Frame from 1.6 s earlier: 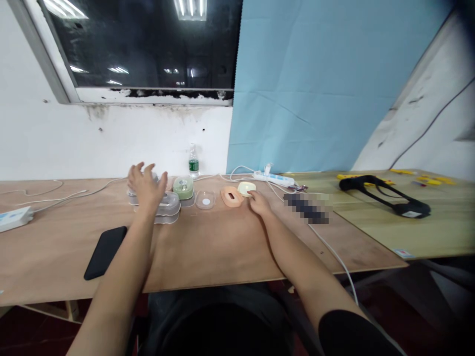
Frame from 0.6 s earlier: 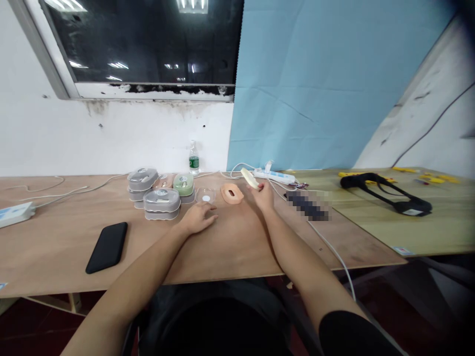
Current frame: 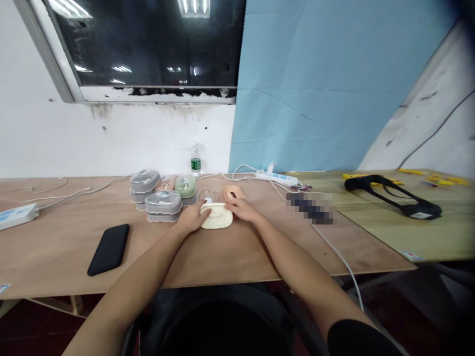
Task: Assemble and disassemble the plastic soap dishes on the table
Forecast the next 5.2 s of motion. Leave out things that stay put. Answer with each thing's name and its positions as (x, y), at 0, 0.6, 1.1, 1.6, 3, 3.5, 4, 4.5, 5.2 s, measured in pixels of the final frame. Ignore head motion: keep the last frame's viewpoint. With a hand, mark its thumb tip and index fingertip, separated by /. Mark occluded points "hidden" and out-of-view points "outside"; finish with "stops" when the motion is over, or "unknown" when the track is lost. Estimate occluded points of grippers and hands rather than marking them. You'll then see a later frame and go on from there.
peach slotted soap dish body: (233, 194) (231, 194) (225, 188) (217, 209) (218, 216) stops
clear soap dish lid: (208, 197) (208, 197) (208, 197) (208, 197) (212, 190) (220, 191) (219, 199) (219, 206) (220, 206)
left hand: (210, 209)/(207, 200) (207, 216)/(208, 214) (210, 210)/(203, 195) (205, 202)/(204, 204) (204, 205)/(204, 200) (210, 206)/(204, 201) (203, 198)/(202, 196) (204, 203)/(205, 202) (211, 207)/(207, 202)
right hand: (224, 205)/(232, 213) (232, 202)/(232, 200) (237, 192)/(239, 194) (225, 200)/(225, 199) (227, 209)/(224, 209) (232, 197)/(236, 183) (231, 196)/(233, 207) (228, 200)/(234, 212) (229, 202)/(234, 213)

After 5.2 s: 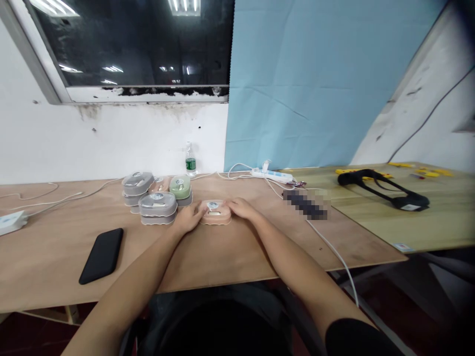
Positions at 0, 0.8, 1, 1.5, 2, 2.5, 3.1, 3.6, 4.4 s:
peach slotted soap dish body: (215, 214) (216, 213) (216, 211) (218, 210) (217, 213) hidden hidden hidden (201, 213)
clear soap dish lid: (215, 207) (215, 207) (215, 204) (217, 204) (216, 208) hidden hidden hidden (200, 206)
left hand: (206, 208)/(202, 202) (208, 210)/(203, 202) (205, 207)/(202, 201) (209, 211)/(206, 200) (221, 222)/(221, 208) (219, 219)/(216, 205) (218, 223)/(218, 214) (211, 222)/(211, 213) (207, 210)/(204, 200)
right hand: (225, 202)/(230, 212) (225, 201)/(226, 207) (228, 199)/(228, 195) (229, 199)/(226, 196) (220, 201)/(216, 203) stops

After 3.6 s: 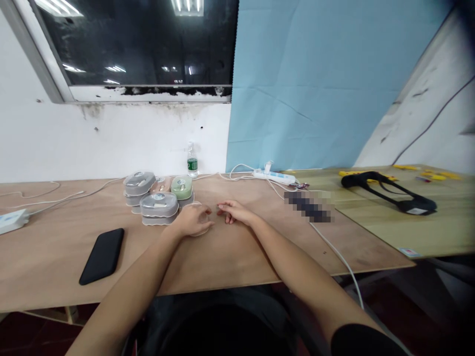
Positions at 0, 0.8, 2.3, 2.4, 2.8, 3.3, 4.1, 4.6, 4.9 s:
peach slotted soap dish body: hidden (203, 214) (210, 210) (210, 211) (210, 210) (211, 211) (207, 203) (206, 193) (207, 190)
clear soap dish lid: hidden (202, 207) (210, 203) (211, 202) (234, 188) (232, 200) (228, 203) stops
left hand: (213, 223)/(212, 213) (209, 210)/(206, 201) (210, 226)/(200, 198) (210, 226)/(201, 198) (211, 226)/(202, 199) (211, 226)/(203, 200) (209, 219)/(205, 203) (208, 210)/(203, 195) (209, 208)/(203, 192)
right hand: (219, 206)/(218, 206) (218, 207)/(217, 206) (215, 222)/(211, 198) (216, 215)/(214, 196) (247, 183)/(230, 194) (240, 190)/(239, 199) (234, 195)/(234, 200) (217, 199)/(217, 208) (219, 198)/(220, 205)

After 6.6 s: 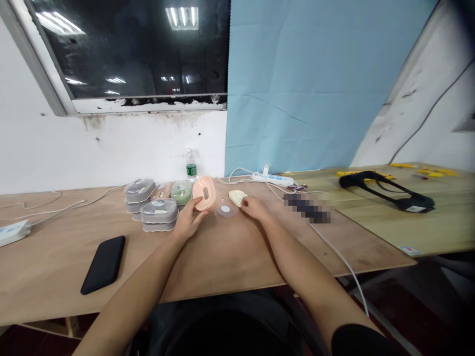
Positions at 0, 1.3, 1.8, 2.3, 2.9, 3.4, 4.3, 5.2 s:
cream soap dish tray: (237, 198) (249, 191) stops
peach slotted soap dish body: (204, 194) (212, 189) (230, 193) (231, 199) (232, 189) stops
clear soap dish lid: (226, 208) (226, 208) (216, 205) (214, 206) (219, 193) stops
gray slotted soap dish body: (159, 212) (159, 212) (159, 212) (159, 212) (159, 212) (159, 212) (158, 212) (215, 221)
clear soap dish lid: (158, 206) (158, 206) (158, 206) (158, 206) (158, 206) (158, 206) (156, 206) (212, 211)
left hand: (206, 212)/(201, 198) (216, 213)/(207, 193) (225, 223)/(218, 209) (217, 214)/(210, 209) (222, 201)/(215, 194) (208, 208)/(205, 200) (182, 210)/(184, 203) (220, 229)/(230, 219)
right hand: (243, 207)/(242, 207) (219, 202)/(222, 202) (237, 202)/(234, 200) (236, 206)/(236, 200) (237, 197)/(235, 190) (219, 203)/(216, 192) (212, 208)/(210, 204) (216, 206)/(214, 204)

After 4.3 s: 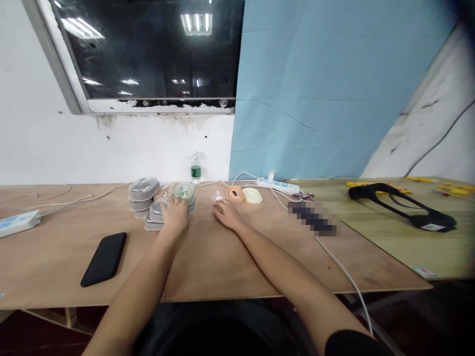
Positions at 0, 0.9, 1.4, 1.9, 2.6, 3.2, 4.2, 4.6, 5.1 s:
gray slotted soap dish body: (160, 212) (216, 224) (216, 222) (216, 220) (217, 219) (214, 218) (212, 219) (211, 218) (216, 214)
clear soap dish lid: (160, 206) (213, 214) (215, 216) (217, 195) stops
left hand: (184, 211)/(186, 205) (221, 233)/(231, 224) (221, 225)/(216, 208) (217, 215)/(205, 192) (220, 222)/(211, 208) (216, 234)/(208, 208) (204, 234)/(202, 210) (204, 235)/(200, 208) (216, 230)/(207, 204)
right hand: (215, 211)/(213, 207) (218, 210)/(216, 208) (218, 209)/(222, 208) (227, 192)/(227, 185) (223, 201)/(220, 198) (225, 203)/(219, 201) (222, 227)/(215, 206) (221, 226)/(215, 201) (222, 213)/(220, 203)

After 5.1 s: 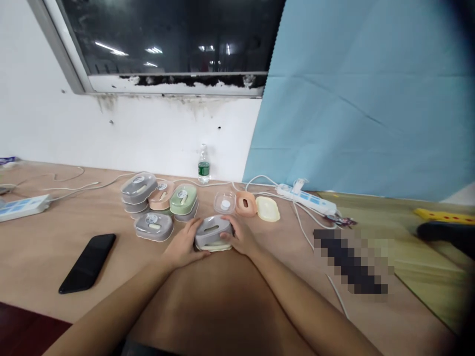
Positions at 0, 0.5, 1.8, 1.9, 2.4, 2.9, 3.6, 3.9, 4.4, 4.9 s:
gray slotted soap dish body: (213, 231) (200, 218) (251, 207) (250, 203) (246, 202) stops
left hand: (208, 255)/(204, 219) (189, 226)/(192, 222) (206, 247)/(208, 234) (208, 247)/(208, 235) (205, 245)/(207, 235) (205, 247)/(207, 236) (206, 250)/(208, 239) stops
right hand: (219, 235)/(220, 219) (231, 220)/(226, 213) (257, 214)/(253, 207) (256, 211)/(253, 203) (255, 208)/(253, 199) (246, 208)/(251, 202) (248, 209)/(246, 205) (251, 212)/(243, 206) (247, 213)/(239, 207) (247, 212)/(240, 207)

